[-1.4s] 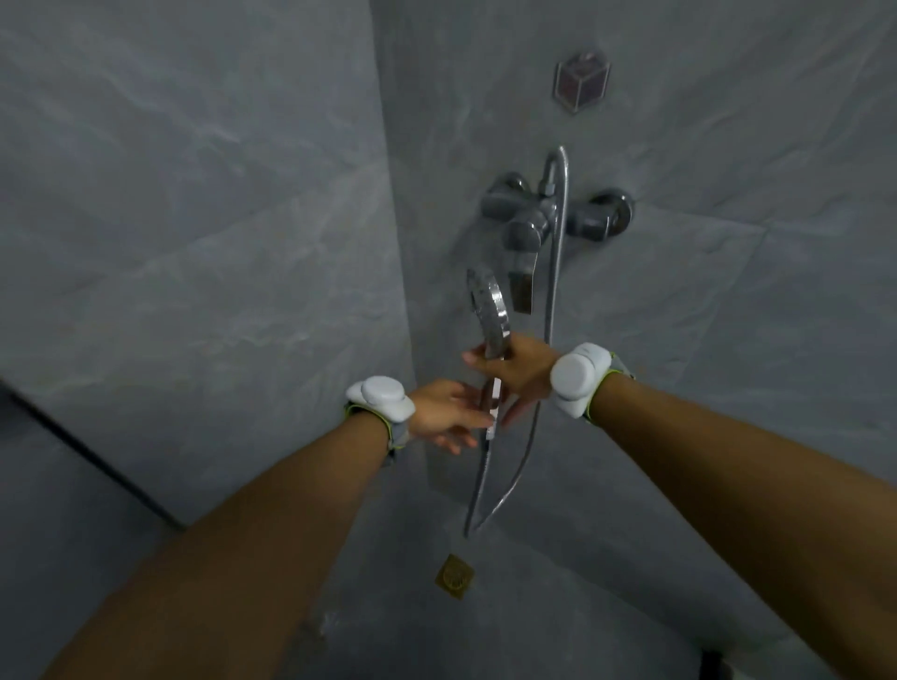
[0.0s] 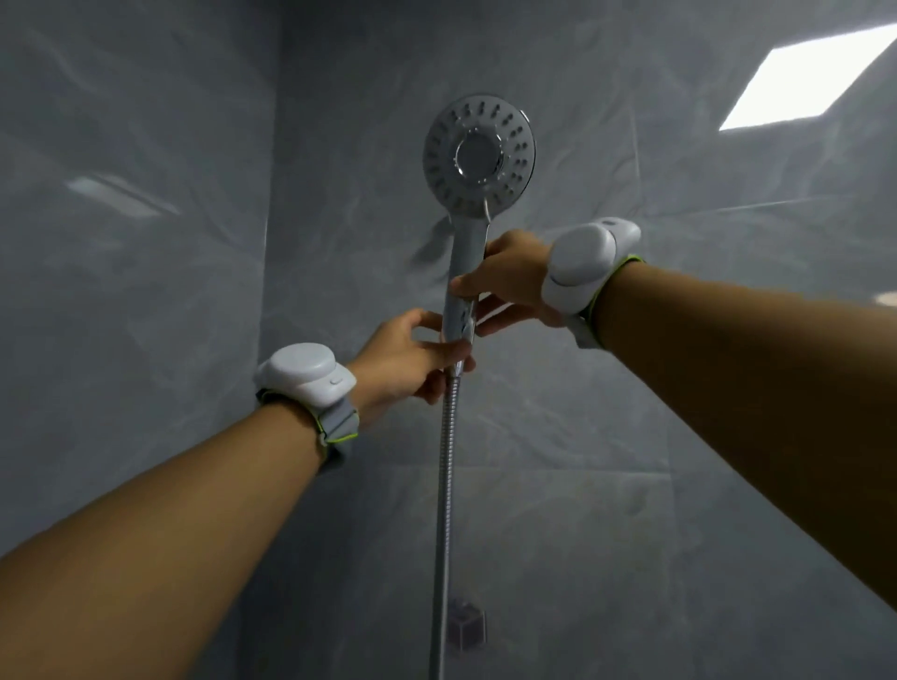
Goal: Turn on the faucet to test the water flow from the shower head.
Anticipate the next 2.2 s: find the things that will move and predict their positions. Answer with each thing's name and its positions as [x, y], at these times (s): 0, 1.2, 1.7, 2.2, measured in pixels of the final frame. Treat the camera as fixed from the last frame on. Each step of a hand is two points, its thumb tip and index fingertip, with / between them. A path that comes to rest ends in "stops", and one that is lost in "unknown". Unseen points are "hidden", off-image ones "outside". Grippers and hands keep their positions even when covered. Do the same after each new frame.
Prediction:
chrome handheld shower head: [471, 217] [456, 74] [446, 48] [436, 68]
left hand: [470, 349]/[453, 338] [470, 210]/[462, 195] [459, 181]/[448, 167] [454, 200]/[447, 181]
right hand: [454, 284]/[456, 286] [456, 124]/[458, 125] [448, 97]/[447, 98] [439, 117]/[437, 117]

